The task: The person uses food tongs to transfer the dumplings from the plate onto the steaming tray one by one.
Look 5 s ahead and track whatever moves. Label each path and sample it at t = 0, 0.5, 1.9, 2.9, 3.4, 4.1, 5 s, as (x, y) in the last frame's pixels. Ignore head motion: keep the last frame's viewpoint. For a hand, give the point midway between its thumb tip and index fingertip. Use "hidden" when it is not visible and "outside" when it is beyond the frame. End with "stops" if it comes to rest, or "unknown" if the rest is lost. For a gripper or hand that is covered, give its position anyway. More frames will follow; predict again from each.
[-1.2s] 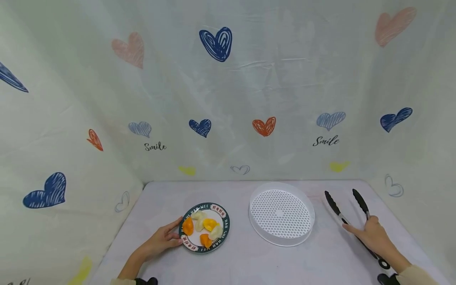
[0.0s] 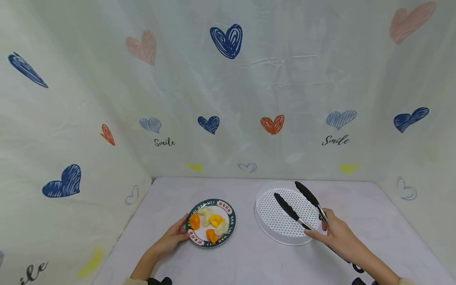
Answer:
black and steel food tongs: (317, 224) (287, 230) (253, 244) stops
right hand: (311, 224) (281, 234) (247, 246) (244, 245) (244, 246) (246, 247) (247, 249)

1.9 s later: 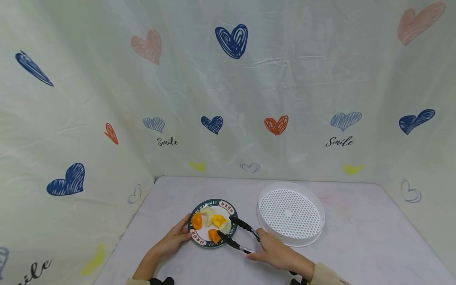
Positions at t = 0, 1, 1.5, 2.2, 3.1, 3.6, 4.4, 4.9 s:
black and steel food tongs: (255, 245) (252, 241) (252, 240) (253, 241) (254, 243) (255, 239) (278, 223) (296, 216)
white dumpling: (225, 226) (225, 226) (228, 225) (229, 226) (229, 226) (230, 219) (254, 200) (275, 194)
right hand: (249, 247) (246, 246) (246, 247) (248, 248) (249, 250) (251, 245) (274, 225) (293, 219)

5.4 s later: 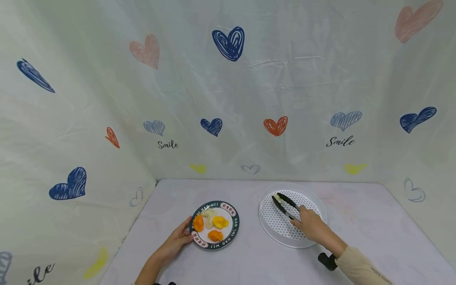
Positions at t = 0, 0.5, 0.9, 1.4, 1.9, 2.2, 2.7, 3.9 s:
black and steel food tongs: (297, 215) (297, 215) (297, 213) (283, 218) (269, 230) (259, 239) (249, 249) (242, 247)
right hand: (296, 219) (296, 217) (296, 214) (280, 221) (263, 232) (253, 241) (243, 252) (236, 255)

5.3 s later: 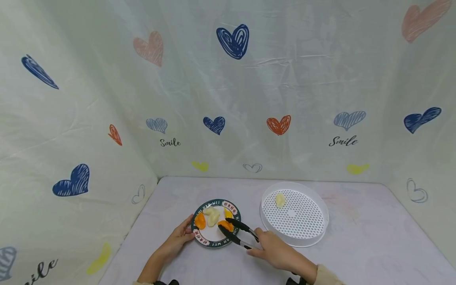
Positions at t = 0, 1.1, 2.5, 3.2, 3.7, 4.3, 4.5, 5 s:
black and steel food tongs: (254, 243) (289, 233) (295, 225) (296, 223) (291, 218) (268, 226) (262, 228) (253, 231)
orange dumpling: (226, 226) (261, 210) (272, 208) stops
right hand: (249, 250) (284, 240) (292, 228) (293, 227) (286, 222) (262, 229) (256, 231) (248, 237)

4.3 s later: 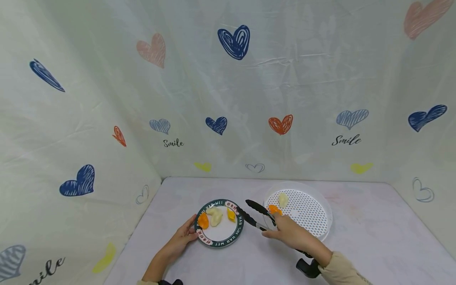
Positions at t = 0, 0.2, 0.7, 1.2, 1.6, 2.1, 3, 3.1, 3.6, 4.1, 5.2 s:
black and steel food tongs: (271, 226) (264, 228) (256, 231) (255, 231) (255, 231) (255, 231) (268, 230) (271, 229) (288, 225) (304, 219) (318, 214)
yellow dumpling: (232, 215) (232, 215) (232, 215) (232, 215) (231, 214) (231, 213) (239, 209) (242, 208) (258, 200) (277, 194) (295, 194)
right hand: (265, 229) (259, 231) (251, 237) (250, 237) (250, 238) (251, 239) (263, 233) (266, 231) (281, 230) (300, 221) (317, 218)

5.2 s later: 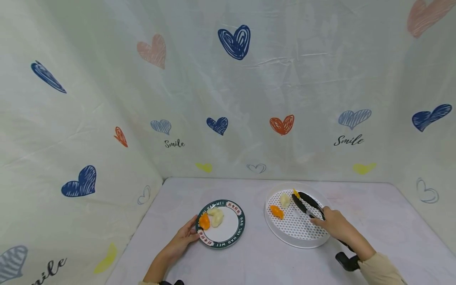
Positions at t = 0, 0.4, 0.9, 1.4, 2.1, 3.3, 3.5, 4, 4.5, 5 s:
black and steel food tongs: (320, 215) (320, 216) (320, 216) (317, 213) (292, 215) (251, 230) (249, 232) (244, 234) stops
right hand: (318, 219) (318, 221) (318, 221) (315, 216) (287, 218) (246, 236) (244, 238) (240, 241) stops

